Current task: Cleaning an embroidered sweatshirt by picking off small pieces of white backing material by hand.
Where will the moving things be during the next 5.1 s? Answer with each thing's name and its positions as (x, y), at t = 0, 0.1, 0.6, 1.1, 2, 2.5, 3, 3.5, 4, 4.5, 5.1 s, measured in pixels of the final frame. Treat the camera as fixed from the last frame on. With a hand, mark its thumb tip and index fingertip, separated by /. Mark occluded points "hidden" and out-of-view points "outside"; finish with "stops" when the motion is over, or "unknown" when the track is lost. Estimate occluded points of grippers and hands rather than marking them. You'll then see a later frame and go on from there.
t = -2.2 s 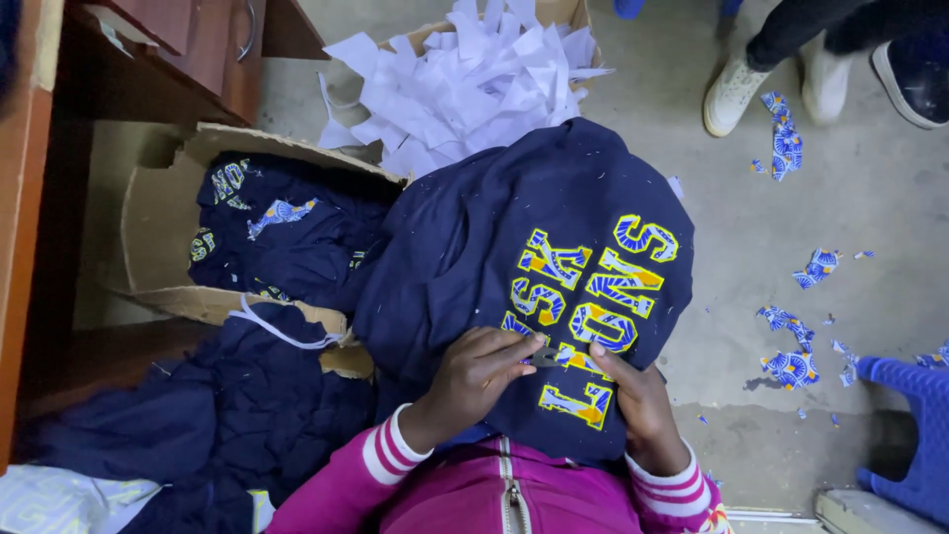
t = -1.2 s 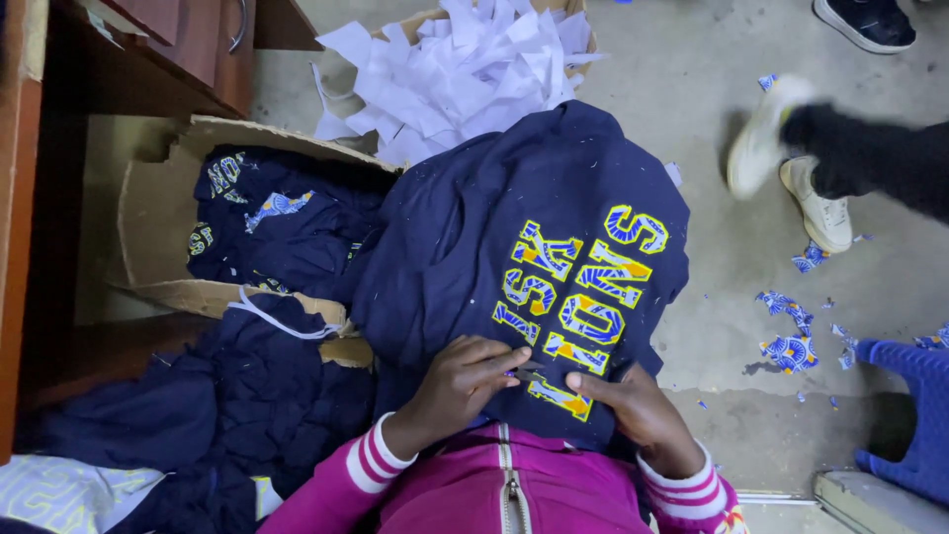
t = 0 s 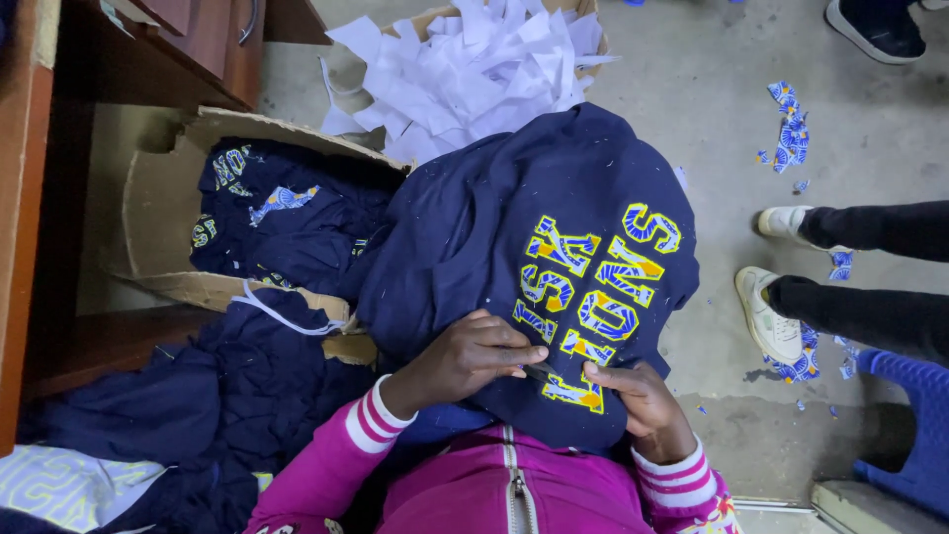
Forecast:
small purple thread snips: (537, 369) (538, 368) (535, 368) (540, 363) (578, 386) (579, 382) (577, 392) (575, 383) (576, 394) (584, 393) (581, 406)
left hand: (526, 369)/(544, 352) (527, 367)/(547, 353) (524, 370)/(542, 350) (529, 372)/(547, 344) (570, 388)/(589, 364) (572, 384)/(590, 360) (568, 395)/(584, 375) (570, 388)/(587, 364) (576, 405)/(596, 376) (575, 399)/(595, 375) (589, 391)/(604, 373)
right hand: (585, 369)/(571, 344) (585, 370)/(571, 344) (586, 369)/(570, 335) (589, 368)/(576, 334) (639, 340)/(609, 315) (624, 370)/(625, 339) (635, 338)/(613, 312) (628, 353)/(616, 319) (634, 338)/(599, 315) (621, 368)/(623, 329) (651, 395)/(655, 352)

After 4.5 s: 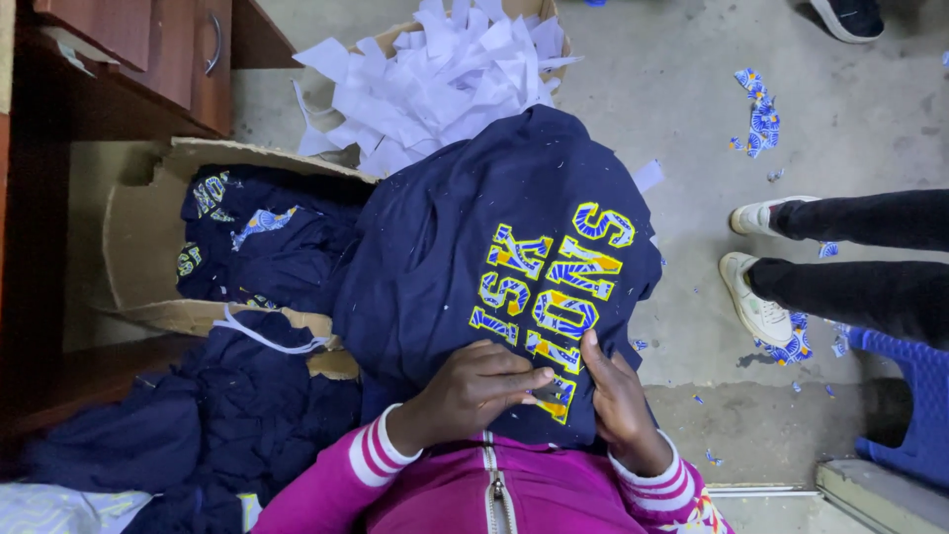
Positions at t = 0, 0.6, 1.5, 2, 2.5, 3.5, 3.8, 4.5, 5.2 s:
navy ISK LIONS sweatshirt: (498, 267) (509, 276) (469, 297) (469, 296) (508, 286) (456, 269) (470, 272) (460, 299) (463, 214)
navy ISK LIONS sweatshirt: hidden hidden (274, 269) (274, 269) (274, 269) (273, 262) (274, 257) (293, 229) (347, 361)
small purple thread snips: (543, 393) (539, 405) (532, 426) (534, 419) (373, 208) hidden hidden hidden hidden
left hand: (536, 399)/(551, 374) (550, 391)/(561, 372) (533, 447)/(525, 410) (529, 434)/(529, 405) (384, 203)/(380, 185) (328, 277)/(330, 275) (278, 250)/(289, 255) (258, 243)/(269, 245) (507, 468)/(515, 453)
right hand: (587, 366)/(586, 327) (624, 390)/(625, 348) (597, 369)/(569, 397) (591, 361)/(577, 405) (649, 300)/(652, 293) (487, 176)/(484, 159) (577, 162)/(567, 171) (546, 239)/(532, 236) (387, 296)/(389, 303)

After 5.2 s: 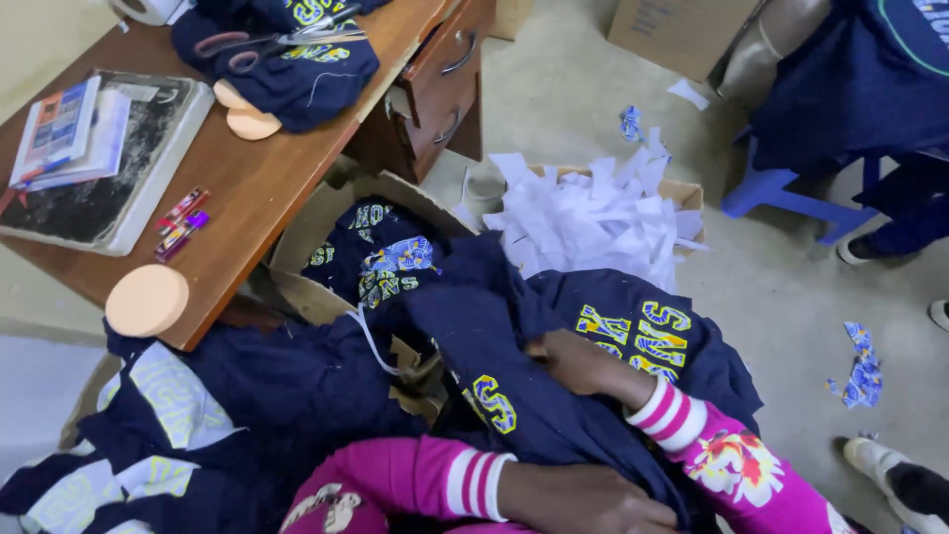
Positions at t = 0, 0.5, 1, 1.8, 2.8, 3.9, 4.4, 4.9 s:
navy ISK LIONS sweatshirt: (534, 393) (718, 361) (657, 432) (665, 435) (680, 467) stops
left hand: outside (459, 398)/(514, 376) (587, 443)/(625, 441) (626, 533)/outside (633, 527)/(660, 519) (633, 524)/(664, 528) (630, 521)/(665, 527) outside/(671, 521)
right hand: (538, 362)/(538, 369) (817, 447)/(826, 429) outside (714, 510)/(698, 449) outside/(687, 513) outside outside outside/(718, 495)

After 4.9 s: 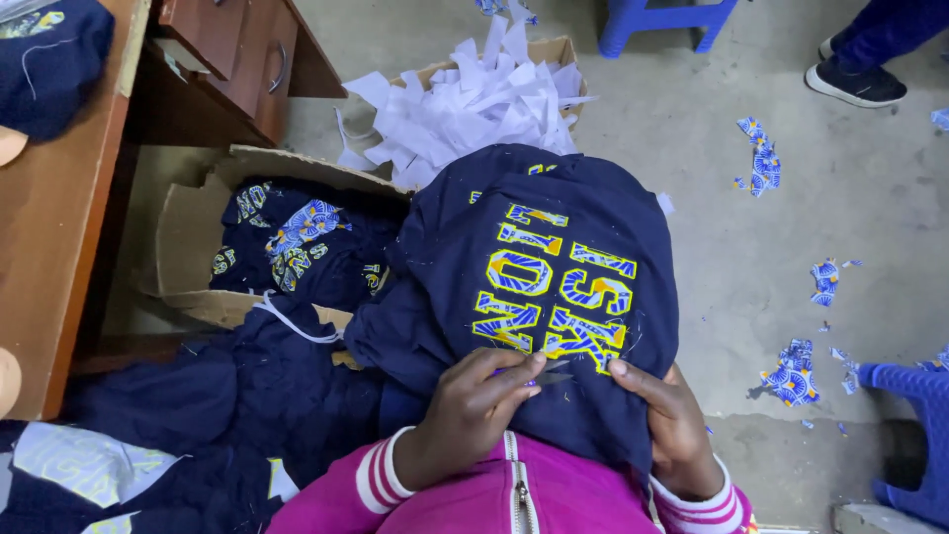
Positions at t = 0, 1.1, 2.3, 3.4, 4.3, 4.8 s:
navy ISK LIONS sweatshirt: (522, 304) (526, 306) (535, 306) (539, 301) stops
small purple thread snips: (544, 378) (548, 383) (553, 382) (562, 379) (575, 392) (577, 400)
left hand: (538, 389)/(544, 361) (536, 390)/(543, 362) (534, 387)/(549, 366) (545, 387)/(555, 359) (545, 396)/(570, 384) (558, 404)/(576, 383)
right hand: (609, 367)/(599, 319) (616, 378)/(588, 346) (596, 388)/(589, 345) (615, 364)/(603, 327) (609, 364)/(595, 344) (614, 361)/(599, 334)

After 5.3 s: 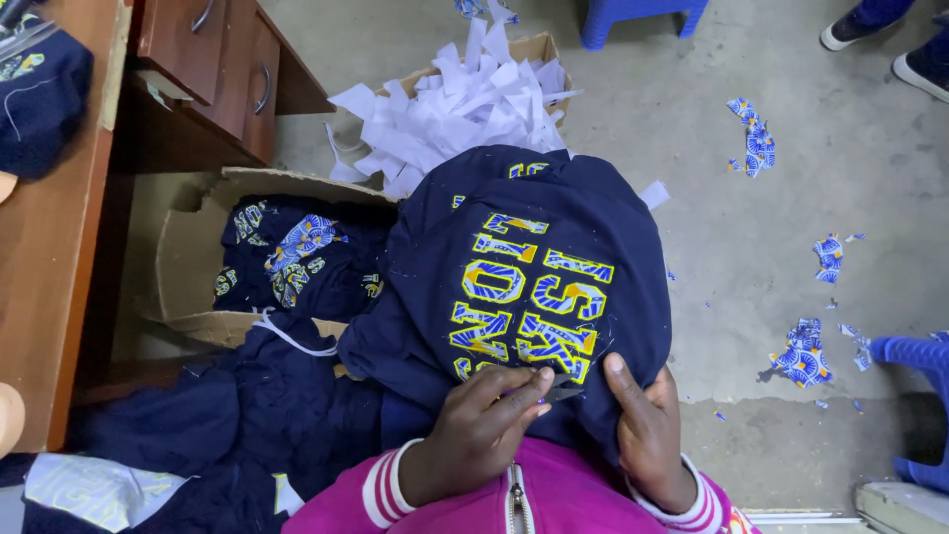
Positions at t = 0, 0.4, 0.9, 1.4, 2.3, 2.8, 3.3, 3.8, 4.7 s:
small purple thread snips: (555, 393) (533, 334) (528, 323) (560, 338) (572, 333) (563, 330) (503, 291) (513, 286) hidden
left hand: (544, 403)/(549, 374) (526, 350)/(528, 320) (525, 340)/(525, 312) (557, 349)/(563, 321) (565, 339)/(574, 331) (566, 339)/(575, 319) (547, 334)/(579, 330) (546, 333)/(579, 333) (548, 356)/(560, 335)
right hand: (611, 355)/(607, 317) (608, 343)/(674, 302) (600, 321)/(599, 307) (617, 315)/(617, 312) (624, 312)/(620, 313) (624, 311)/(641, 310) (619, 330)/(635, 331) (599, 336)/(628, 340) (599, 333)/(632, 356)

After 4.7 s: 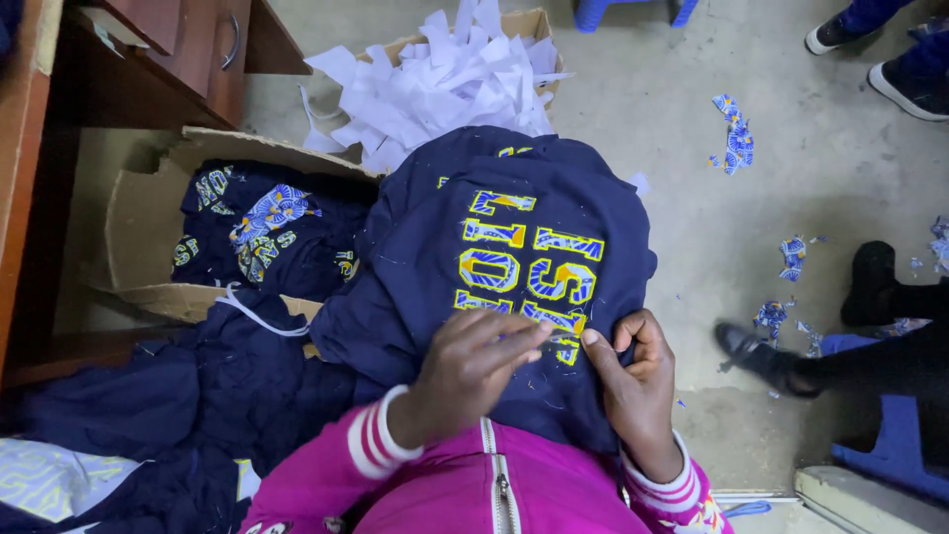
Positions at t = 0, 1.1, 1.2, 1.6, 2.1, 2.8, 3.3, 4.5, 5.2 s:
small purple thread snips: hidden (552, 369) (540, 370) (551, 384) (532, 369) (532, 368) (526, 352) (513, 329) (550, 336)
left hand: (538, 353)/(554, 332) (540, 387)/(544, 364) (535, 383)/(536, 356) (538, 389)/(547, 374) (535, 372)/(541, 349) (527, 375)/(537, 352) (521, 365)/(526, 341) (514, 340)/(518, 312) (524, 335)/(543, 330)
right hand: (590, 330)/(622, 354) (590, 338)/(615, 366) (593, 339)/(616, 363) (596, 337)/(621, 356) (591, 349)/(612, 373) (590, 351)/(613, 375) (587, 356)/(609, 380) (579, 359)/(601, 383) (577, 360)/(614, 385)

